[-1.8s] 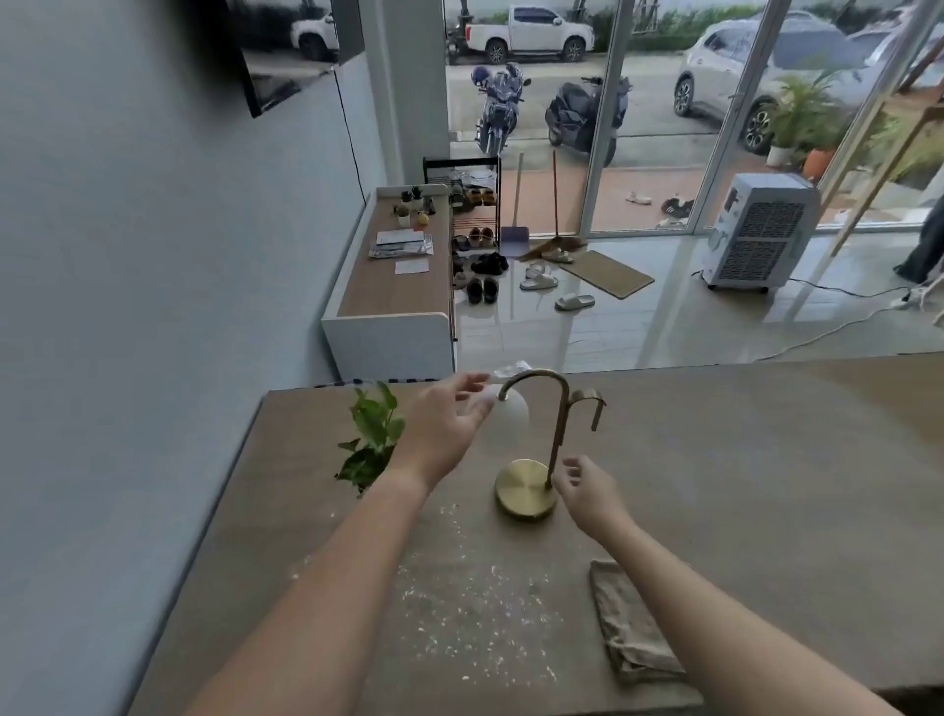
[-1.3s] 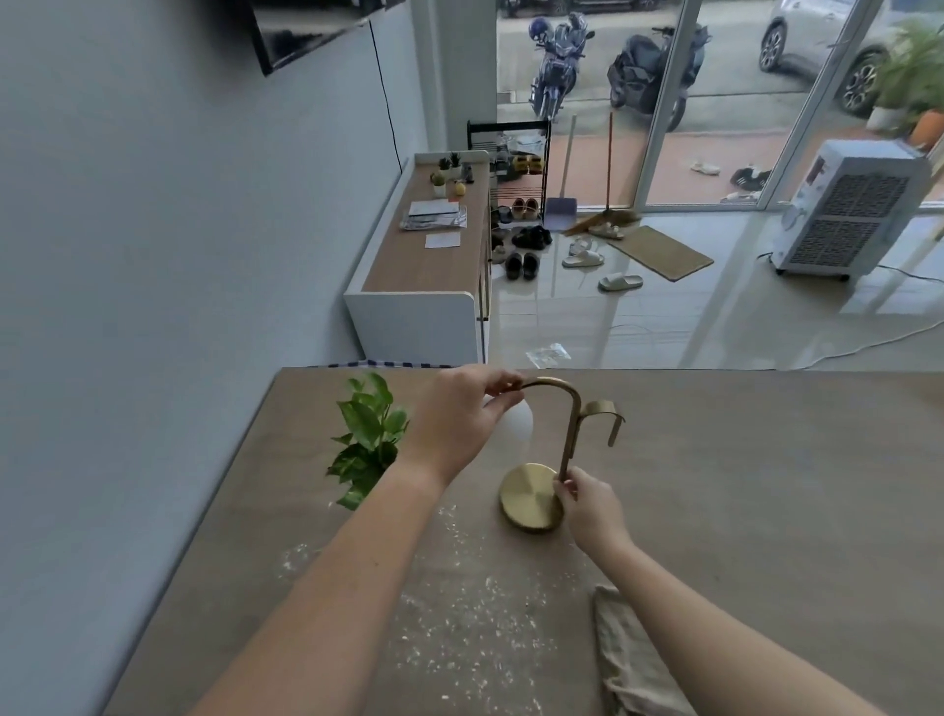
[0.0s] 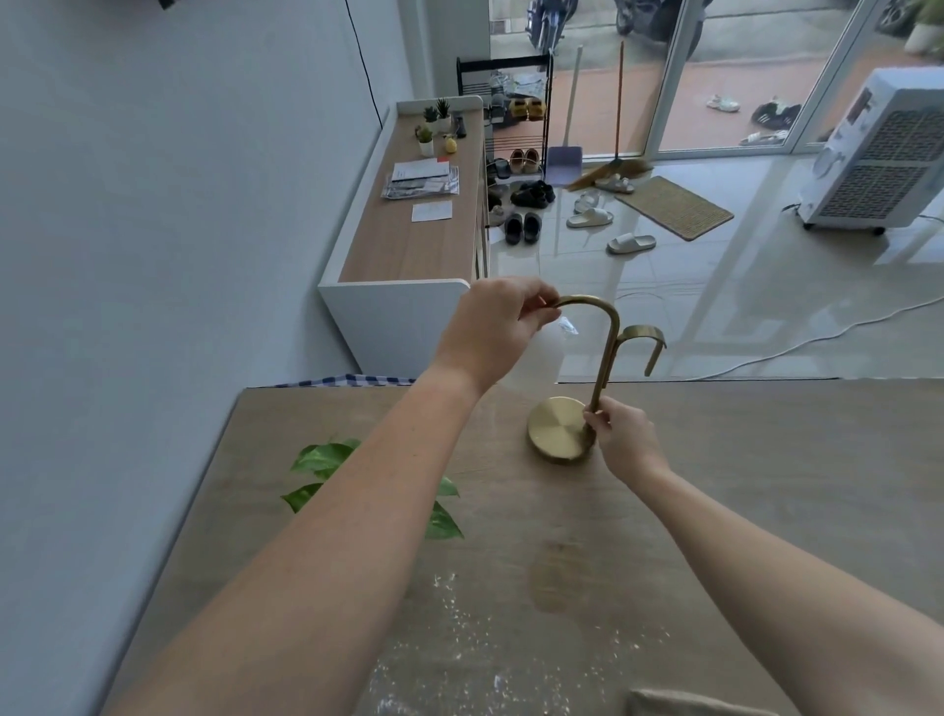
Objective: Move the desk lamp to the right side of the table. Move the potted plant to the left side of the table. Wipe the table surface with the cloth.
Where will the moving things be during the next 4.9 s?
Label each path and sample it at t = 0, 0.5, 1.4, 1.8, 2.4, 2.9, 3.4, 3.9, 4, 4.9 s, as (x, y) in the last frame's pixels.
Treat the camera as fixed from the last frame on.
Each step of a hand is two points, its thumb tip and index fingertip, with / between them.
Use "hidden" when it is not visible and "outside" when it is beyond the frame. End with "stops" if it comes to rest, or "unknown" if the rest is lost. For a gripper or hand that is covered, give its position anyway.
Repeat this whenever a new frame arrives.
green plant in black pot: (332, 469) (332, 469) (332, 469) (327, 562) (345, 472) (384, 403) (405, 386) (409, 397) stops
folded beige cloth: (690, 706) (690, 706) (690, 706) (690, 706) (690, 706) (690, 706) (690, 706) (690, 706) (690, 706) outside
left hand: (551, 312)/(554, 299) (498, 324)/(493, 304) (251, 569)/(301, 552) (264, 576)/(312, 563) (260, 489)/(329, 477) (308, 406)/(368, 412) (333, 391)/(378, 402) (341, 447)/(352, 441) (338, 497)/(343, 478) outside/(358, 715)
right hand: (594, 414)/(589, 426) (585, 441)/(585, 441) (387, 561)/(383, 545) (395, 574)/(378, 553) (418, 483)/(389, 480) (437, 406)/(418, 419) (444, 405)/(428, 408) (435, 447)/(436, 442) (449, 485)/(445, 473) outside/(641, 710)

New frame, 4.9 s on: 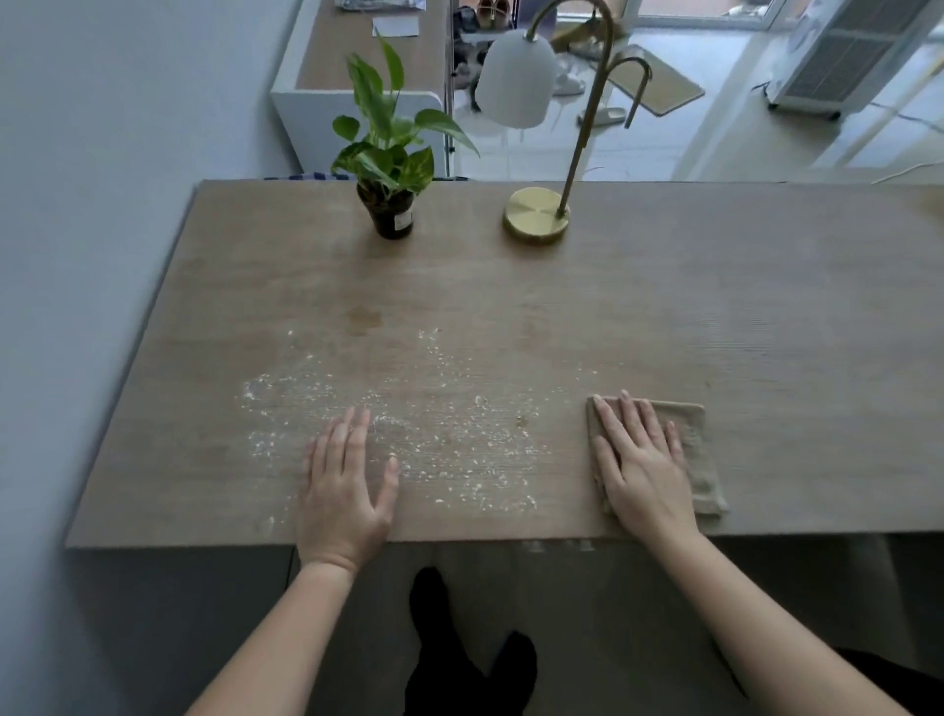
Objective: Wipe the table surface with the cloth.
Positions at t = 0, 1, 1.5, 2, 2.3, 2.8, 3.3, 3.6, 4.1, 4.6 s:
folded beige cloth: (658, 456) (714, 392) (727, 410) (750, 444) (631, 409) (579, 353) (573, 316) (606, 352) (621, 447) (583, 480)
right hand: (601, 438)/(600, 397) (656, 364)/(682, 338) (665, 387)/(688, 352) (693, 429)/(699, 385) (574, 408)/(579, 364) (534, 349)/(535, 312) (534, 308)/(543, 275) (578, 367)/(564, 331) (587, 475)/(573, 428) (538, 486)/(531, 438)

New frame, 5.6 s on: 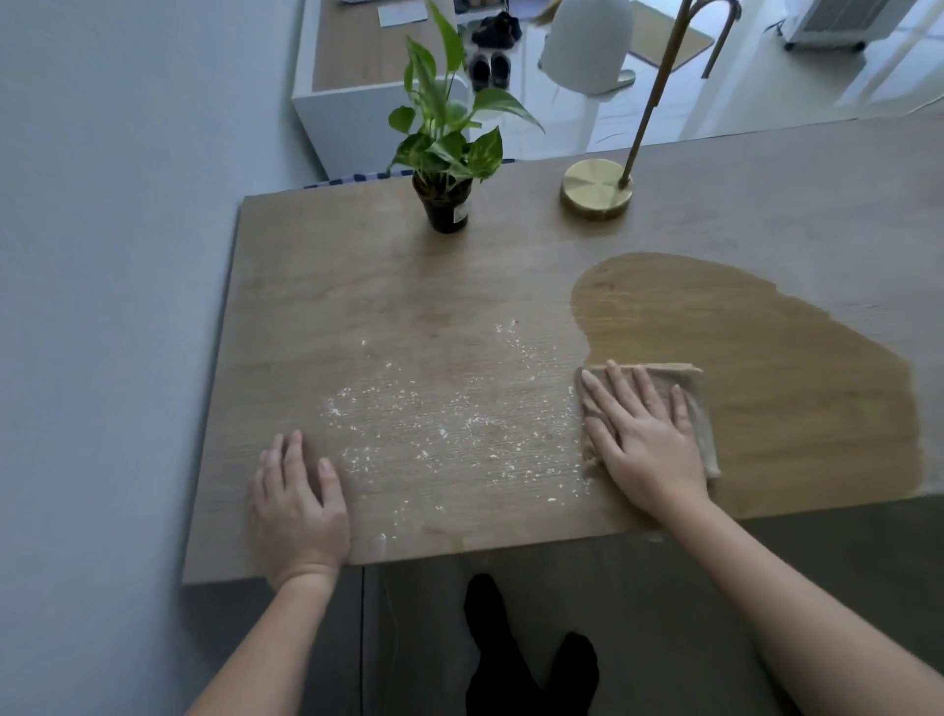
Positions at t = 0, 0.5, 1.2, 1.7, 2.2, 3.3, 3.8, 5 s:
folded beige cloth: (646, 422) (610, 501) (647, 427) (545, 313) (604, 360) (628, 452) (546, 469) (484, 408)
right hand: (594, 417)/(588, 372) (562, 492)/(564, 444) (603, 434)/(585, 389) (512, 300)/(494, 288) (566, 352)/(535, 337) (583, 452)/(567, 408) (507, 489)/(474, 459) (437, 404)/(420, 376)

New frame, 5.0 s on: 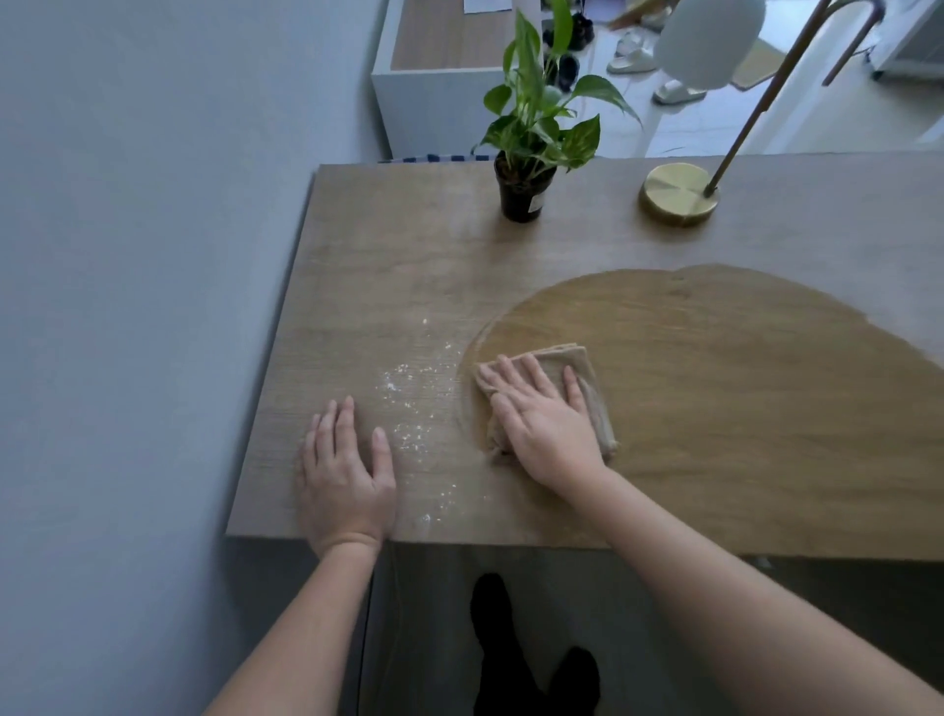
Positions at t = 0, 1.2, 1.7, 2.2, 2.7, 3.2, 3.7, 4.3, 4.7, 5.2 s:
folded beige cloth: (546, 403) (594, 313) (608, 296) (572, 307) (495, 358) (454, 382) (440, 403) (472, 442) (439, 426) (535, 425)
left hand: (376, 430)/(344, 402) (311, 434)/(280, 410) stops
right hand: (499, 392)/(481, 363) (545, 297)/(548, 263) (560, 280)/(559, 249) (530, 300)/(513, 277) (462, 369)/(433, 361) (418, 400)/(389, 391) (400, 419)/(374, 408) (436, 451)/(403, 444) (390, 426)/(370, 404) (485, 423)/(483, 376)

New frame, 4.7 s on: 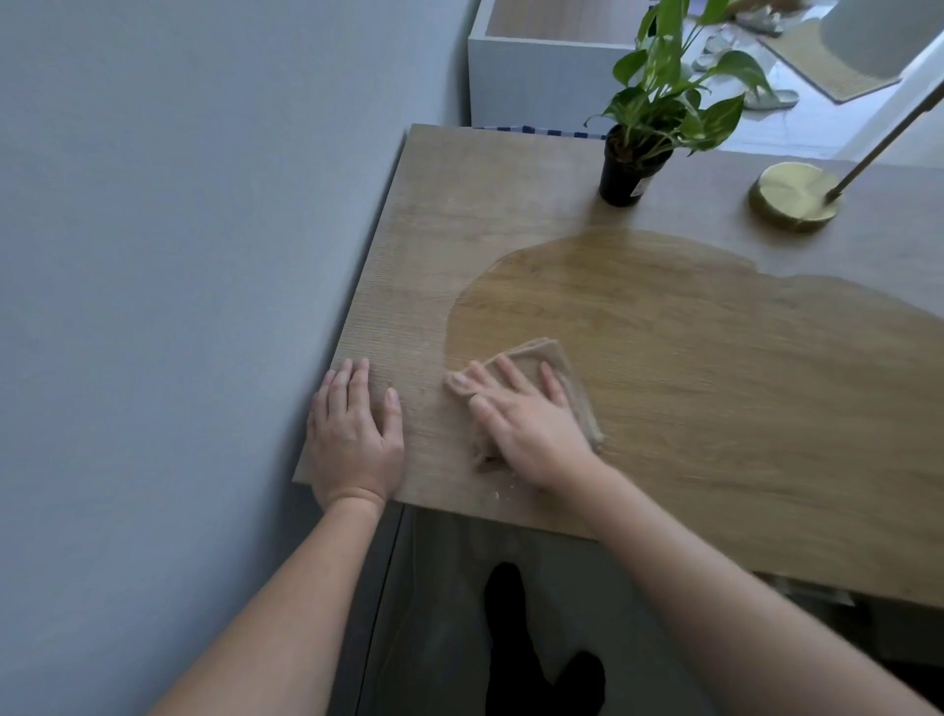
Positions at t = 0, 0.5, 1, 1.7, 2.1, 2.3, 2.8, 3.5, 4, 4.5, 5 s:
folded beige cloth: (524, 402) (627, 416) (676, 421) (626, 475) (594, 465) (740, 514) (675, 448) (593, 381) (584, 471) (523, 398) (377, 414)
left hand: (386, 391)/(357, 365) (387, 390)/(357, 363) (386, 391)/(358, 363) (384, 391)/(357, 364) (386, 391)/(358, 364) (385, 393)/(357, 364) (388, 392)/(359, 364) (389, 391)/(361, 363) (569, 474)/(555, 424) (577, 396)/(550, 346) (426, 412)/(412, 364)
right hand: (476, 394)/(454, 369) (572, 406)/(575, 357) (624, 430)/(606, 382) (570, 497)/(562, 438) (535, 462)/(543, 409) (681, 516)/(672, 458) (616, 447)/(615, 395) (540, 364)/(553, 320) (660, 453)/(655, 401) (716, 475)/(726, 423) (559, 374)/(570, 328)

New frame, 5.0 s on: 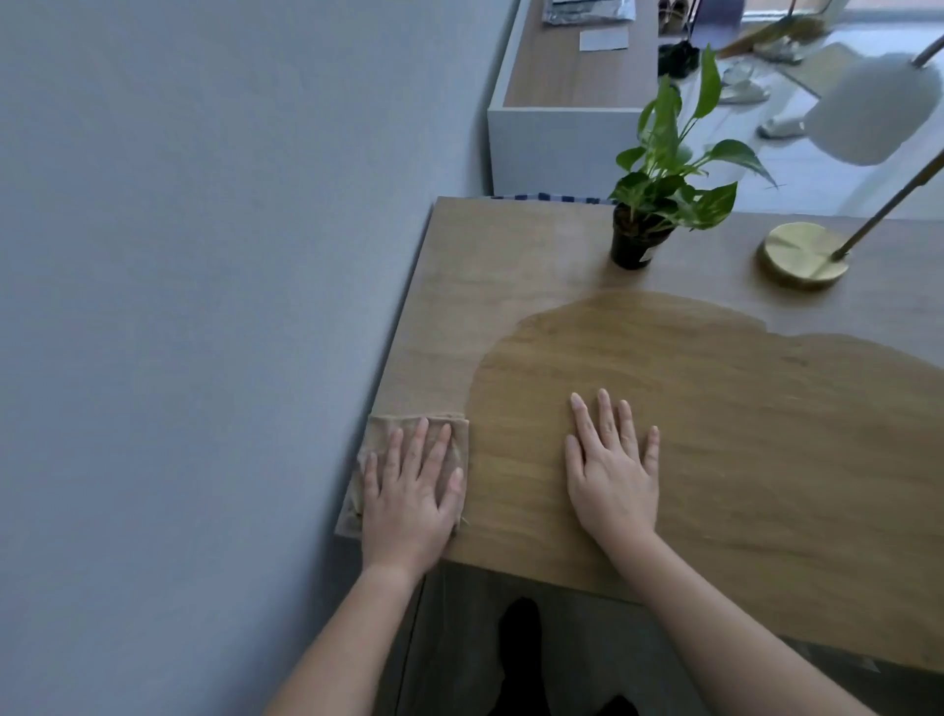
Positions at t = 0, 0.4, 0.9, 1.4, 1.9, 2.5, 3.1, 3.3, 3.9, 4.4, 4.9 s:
folded beige cloth: (409, 474) (400, 495) (404, 410) (409, 488) (411, 402) (461, 216) (449, 290) (451, 351) (475, 444) (505, 251) (519, 247)
left hand: (452, 472)/(439, 426) (440, 504)/(432, 456) (441, 401)/(437, 362) (458, 488)/(450, 439) (451, 401)/(451, 361) (492, 206)/(489, 183) (483, 285)/(481, 254) (488, 349)/(484, 311) (521, 434)/(509, 389) (539, 240)/(533, 213) (554, 238)/(548, 210)
right hand: (573, 437)/(583, 392) (570, 436)/(580, 392) (568, 435)/(576, 389) (571, 436)/(577, 389) (556, 376)/(563, 334) (551, 382)/(560, 337) (551, 364)/(559, 323) (550, 363)/(560, 322) (619, 380)/(619, 339) (612, 385)/(614, 340) (612, 384)/(614, 337)

